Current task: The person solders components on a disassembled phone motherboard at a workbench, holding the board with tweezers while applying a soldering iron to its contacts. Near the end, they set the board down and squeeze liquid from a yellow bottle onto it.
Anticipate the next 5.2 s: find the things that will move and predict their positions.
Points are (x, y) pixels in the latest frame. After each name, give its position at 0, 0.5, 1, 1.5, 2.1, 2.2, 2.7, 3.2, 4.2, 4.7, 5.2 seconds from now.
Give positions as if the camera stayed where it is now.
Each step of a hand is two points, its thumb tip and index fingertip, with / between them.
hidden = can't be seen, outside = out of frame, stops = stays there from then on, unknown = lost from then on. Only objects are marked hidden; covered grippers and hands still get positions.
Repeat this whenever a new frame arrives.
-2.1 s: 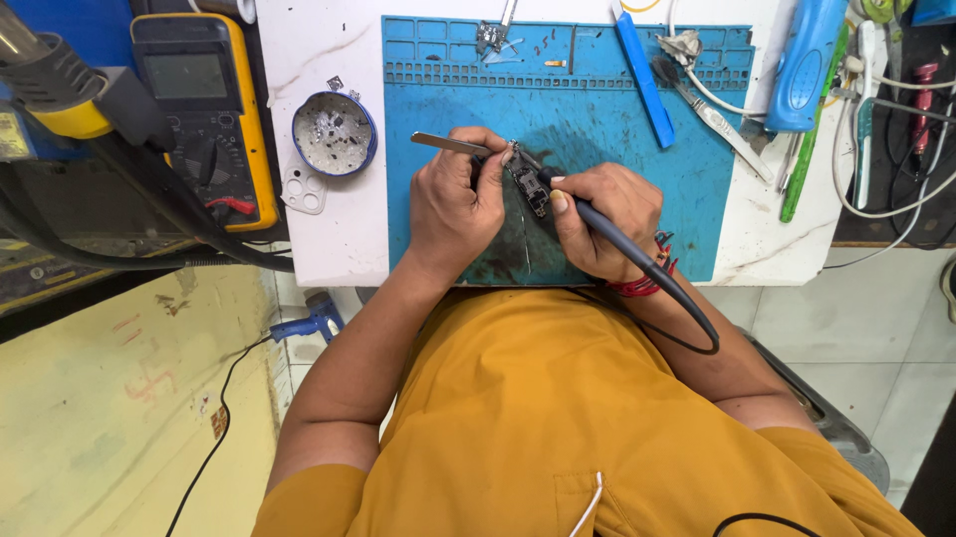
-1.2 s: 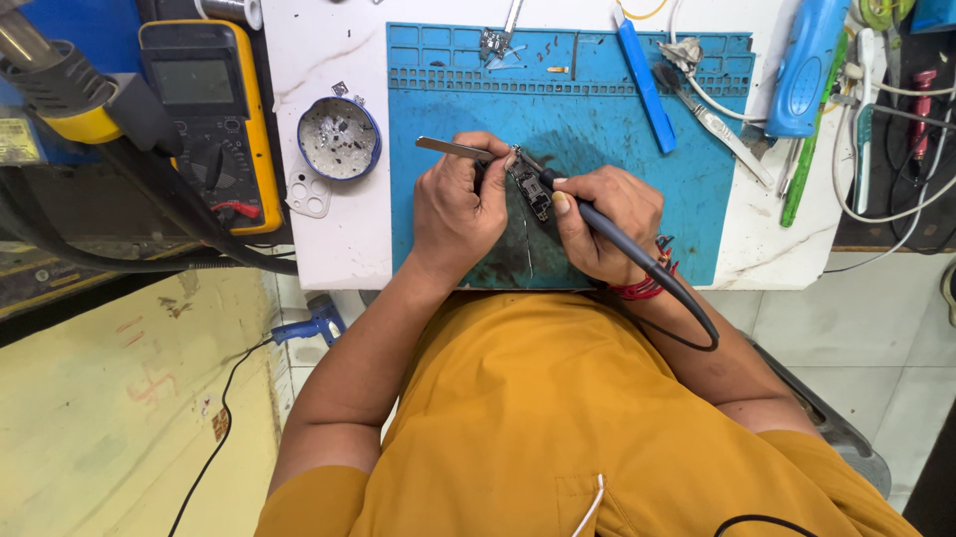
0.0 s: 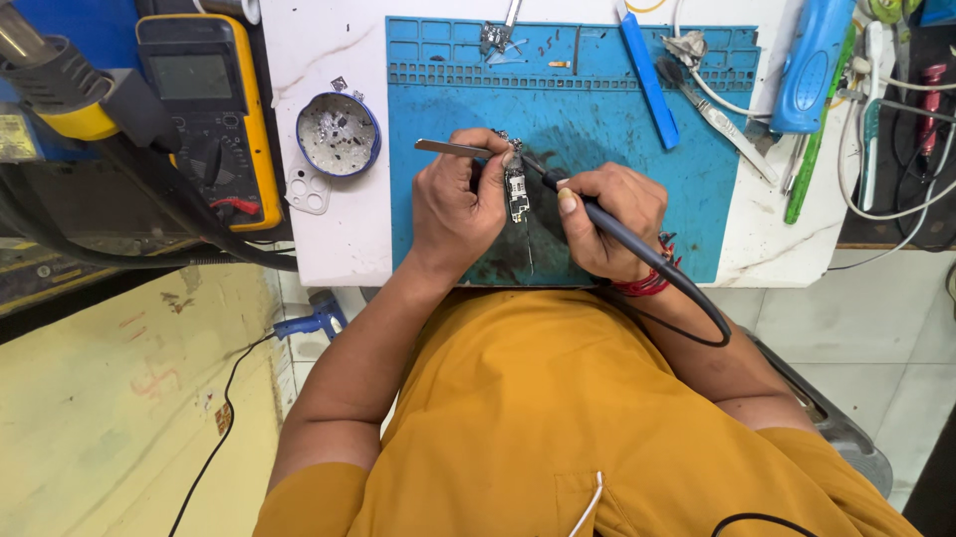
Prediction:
grey soldering iron: (592, 212) (592, 214) (593, 216) (595, 217) (595, 219) (595, 219) (588, 235) (594, 224) (590, 220) (590, 219) (609, 191)
right hand: (565, 185)/(572, 187) (563, 188)/(568, 188) (566, 191)/(573, 193) (567, 190)/(574, 192) (565, 195)/(574, 197) (565, 194)/(574, 196) (551, 207)/(557, 200) (565, 197)/(569, 201) (563, 195)/(568, 200) (565, 193)/(567, 197) (574, 189)/(595, 169)

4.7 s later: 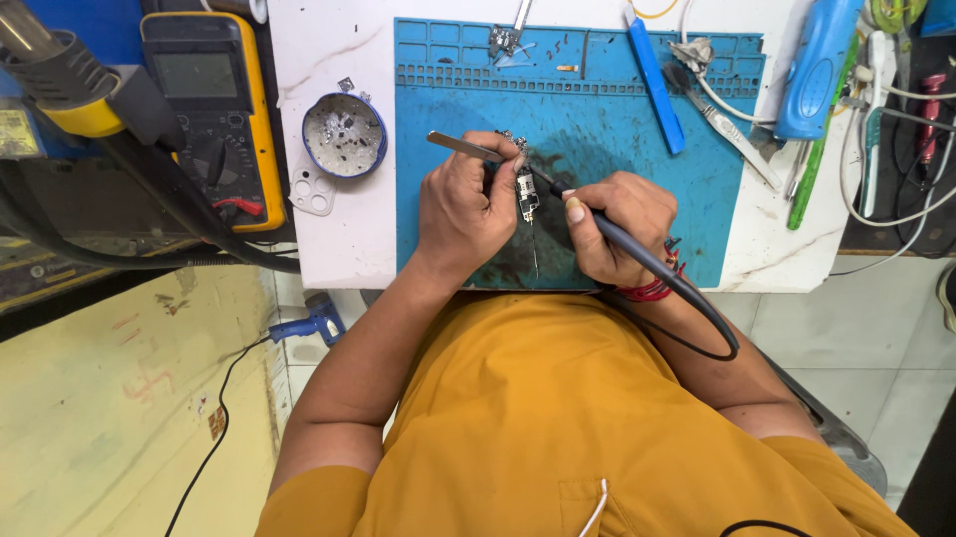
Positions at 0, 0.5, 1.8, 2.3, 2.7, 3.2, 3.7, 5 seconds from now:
metal tweezers: (474, 149) (460, 148) (471, 148) (472, 147) (472, 148) (471, 147) (471, 148) (486, 130)
grey soldering iron: (599, 222) (618, 195) (605, 212) (612, 211) (610, 212) (607, 214) (607, 216) (595, 242)
small phone circuit board: (524, 179) (522, 179) (522, 180) (523, 179) (523, 180) (523, 179) (523, 180) (537, 164)
right hand: (574, 196)/(576, 201) (583, 192)/(605, 172) (571, 191)/(582, 190) (582, 190)/(590, 191) (578, 188)/(586, 190) (579, 187)/(584, 191) (580, 189)/(585, 195) (564, 217)/(572, 220)

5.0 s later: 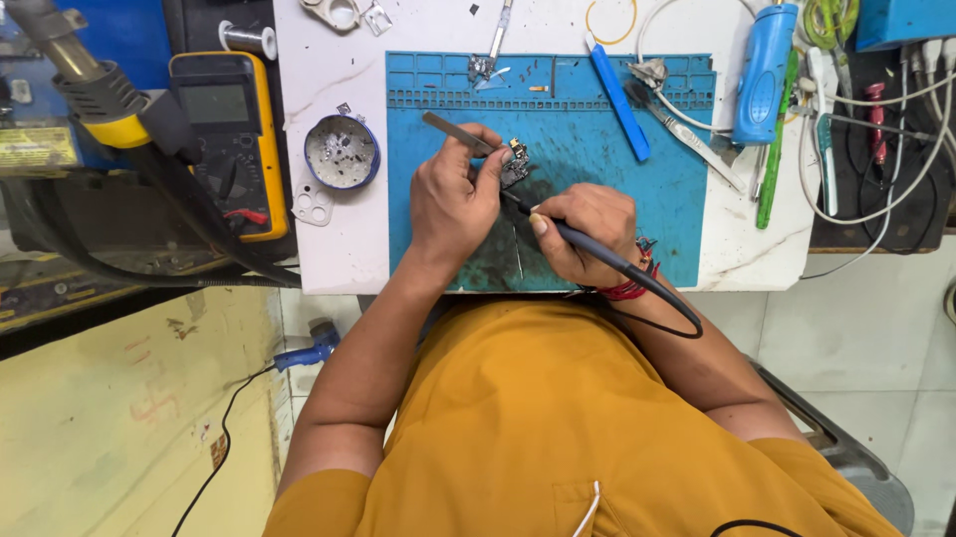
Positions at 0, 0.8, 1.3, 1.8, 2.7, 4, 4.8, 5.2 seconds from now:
metal tweezers: (465, 137) (442, 158) (441, 158) (441, 158) (439, 158) (447, 161) (447, 166) (434, 165)
grey soldering iron: (568, 234) (562, 214) (564, 216) (562, 218) (562, 218) (532, 185) (541, 183) (555, 179)
small phone circuit board: (512, 167) (503, 163) (504, 162) (505, 163) (503, 163) (502, 170) (493, 155) (493, 155)
left hand: (502, 149)/(491, 142) (482, 164)/(471, 159) (483, 164)/(472, 159) (483, 165)/(473, 160) (482, 164)/(471, 159) (488, 172)/(477, 165) (481, 160)/(475, 155) (481, 159)/(476, 147)
right hand: (538, 212)/(545, 214) (537, 195)/(545, 197) (541, 197)/(549, 202) (540, 197)/(547, 199) (539, 197)/(546, 197) (520, 192)/(512, 156) (530, 191)/(524, 159) (523, 192)/(546, 152)

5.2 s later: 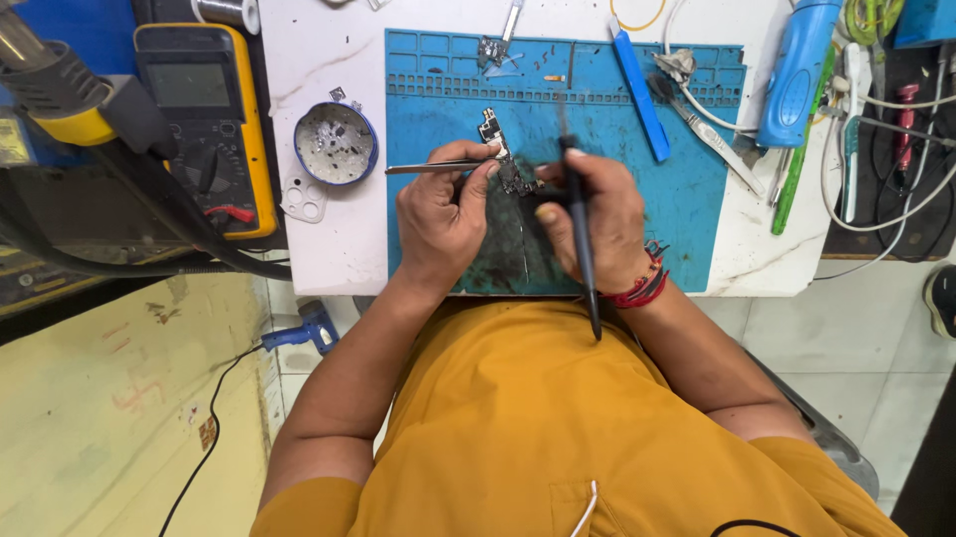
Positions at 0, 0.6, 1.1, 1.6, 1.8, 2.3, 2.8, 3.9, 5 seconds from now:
grey soldering iron: (574, 191) (583, 221) stops
right hand: (538, 203)/(565, 161) (558, 197)/(562, 199) stops

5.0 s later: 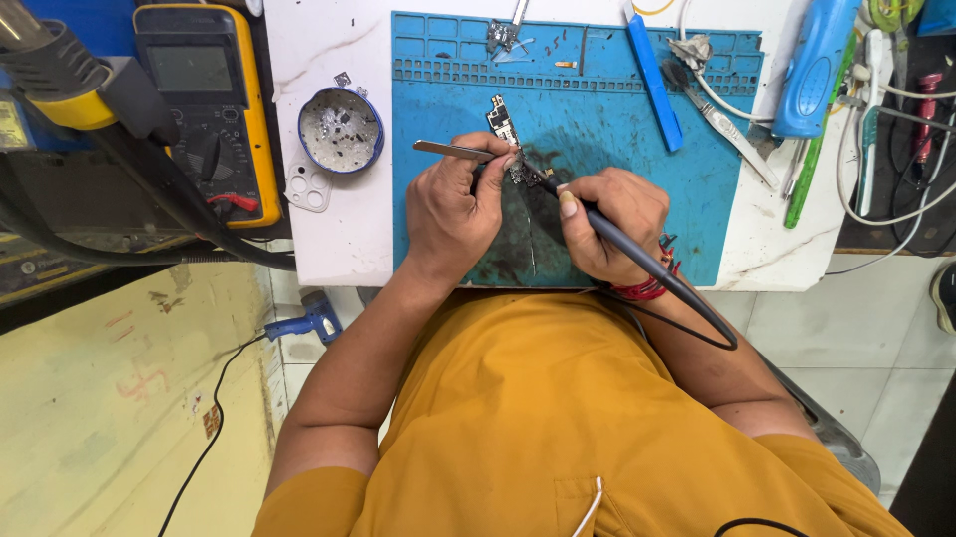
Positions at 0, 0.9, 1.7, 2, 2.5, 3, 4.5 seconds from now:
grey soldering iron: (592, 218) (597, 220) (596, 219) (600, 218) (570, 177) (566, 190) (596, 201)
small phone circuit board: (511, 148) (511, 149) (511, 149) (511, 148) (514, 151) (517, 167) (522, 157)
right hand: (567, 192)/(572, 194) (569, 194)/(575, 199) (570, 193)/(576, 198) (575, 190)/(578, 188) (535, 187)/(547, 151) (543, 188)/(548, 164) (568, 178)/(573, 176)

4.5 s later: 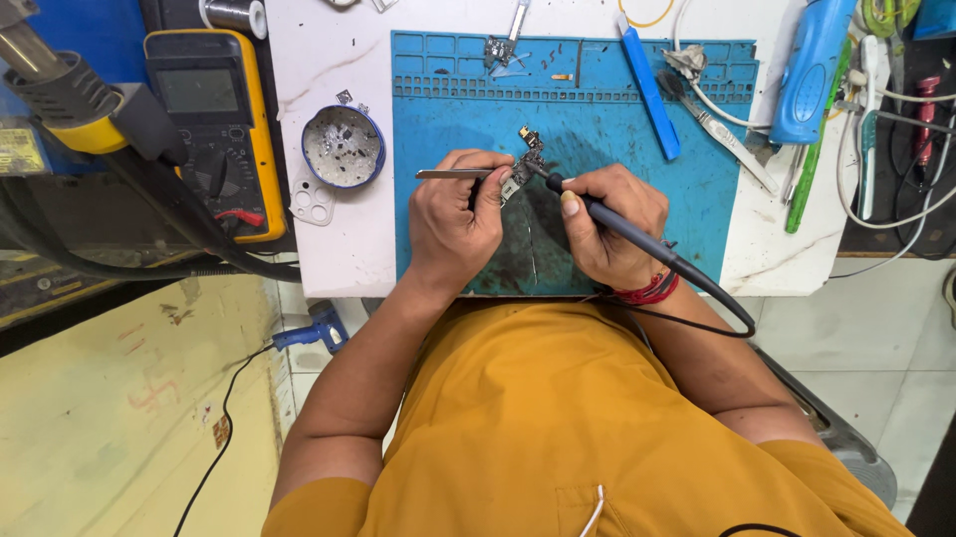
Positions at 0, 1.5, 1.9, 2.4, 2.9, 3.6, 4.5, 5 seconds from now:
metal tweezers: (462, 173) (459, 173) (460, 171) (465, 170) (471, 164) (459, 157) (336, 294) (336, 338)
grey soldering iron: (596, 210) (590, 214) (588, 216) (591, 228) (601, 205) (618, 194) (341, 19) hidden
small phone circuit board: (521, 169) (520, 169) (519, 170) (520, 182) (531, 170) (537, 166) (486, 205) (486, 205)
left hand: (504, 165)/(504, 160) (504, 167)/(502, 164) (503, 165)/(503, 163) (503, 174)/(503, 169) (509, 164)/(508, 161) (508, 156)/(498, 151) (344, 284)/(354, 278) (370, 327)/(368, 323)
right hand: (568, 188)/(572, 186) (561, 195)/(569, 191) (563, 193)/(569, 191) (564, 206)/(568, 203) (582, 190)/(587, 181) (597, 196)/(611, 169) (369, 76)/(358, 36) unknown

